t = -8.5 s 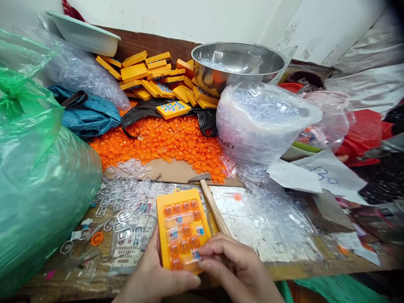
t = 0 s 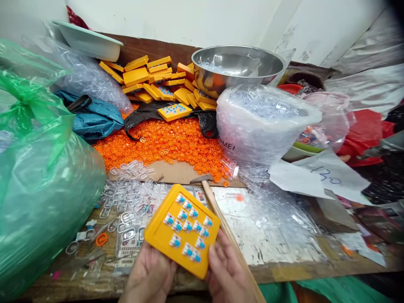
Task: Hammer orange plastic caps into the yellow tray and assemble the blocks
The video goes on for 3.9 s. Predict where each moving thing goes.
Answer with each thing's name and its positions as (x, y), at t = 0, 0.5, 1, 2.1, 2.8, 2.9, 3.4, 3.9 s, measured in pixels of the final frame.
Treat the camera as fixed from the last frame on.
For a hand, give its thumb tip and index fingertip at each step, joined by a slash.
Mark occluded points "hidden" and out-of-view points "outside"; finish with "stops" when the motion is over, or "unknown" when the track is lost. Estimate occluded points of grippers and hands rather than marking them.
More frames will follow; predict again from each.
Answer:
wooden-handled hammer: (224, 226) (224, 226) (220, 213) (216, 224) (216, 224) (215, 225) (210, 228) (208, 228)

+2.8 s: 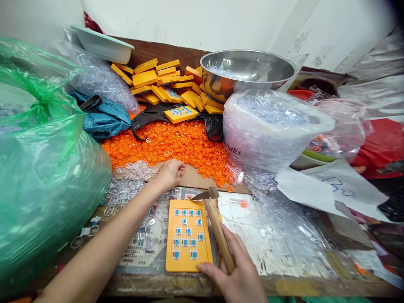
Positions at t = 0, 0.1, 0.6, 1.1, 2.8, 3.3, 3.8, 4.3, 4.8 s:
wooden-handled hammer: (218, 229) (218, 230) (212, 233) (210, 234) hidden (235, 228) (234, 227) (233, 227) (232, 229)
orange plastic cap: hidden hidden hidden hidden hidden hidden hidden (185, 175) (191, 206)
left hand: (182, 173)/(184, 170) (178, 182)/(185, 176) (174, 210)/(182, 194) (174, 211)/(178, 188) (182, 213)/(189, 192) (179, 163)/(181, 161) (180, 172)/(183, 165) (184, 175)/(185, 180) (191, 206)/(199, 189)
right hand: (207, 253)/(217, 224) (211, 253)/(216, 226) (218, 262)/(215, 233) (219, 264)/(216, 232) unknown

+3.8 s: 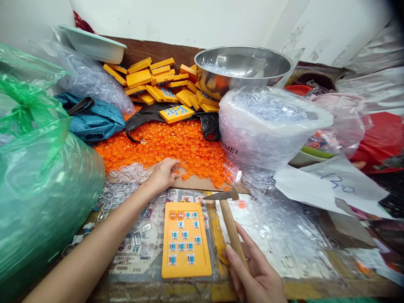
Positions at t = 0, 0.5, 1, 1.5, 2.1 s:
wooden-handled hammer: (232, 230) (230, 230) (229, 231) (217, 241) (236, 234)
orange plastic cap: hidden (182, 176) (188, 208) (188, 214) (188, 214)
left hand: (176, 173)/(180, 166) (180, 176)/(182, 182) (187, 209)/(195, 191) (186, 219)/(192, 196) (175, 180)/(179, 183)
right hand: (230, 246)/(232, 224) (228, 243)/(232, 224) (228, 249)/(228, 226) (225, 273)/(221, 241) (233, 249)/(239, 228)

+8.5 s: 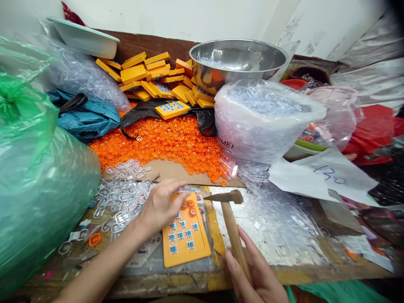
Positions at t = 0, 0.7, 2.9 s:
left hand: (187, 192)/(189, 185) (185, 169)/(184, 164) (161, 171)/(164, 168)
right hand: (227, 254)/(230, 230) (223, 238)/(234, 219) (227, 242)/(236, 221)

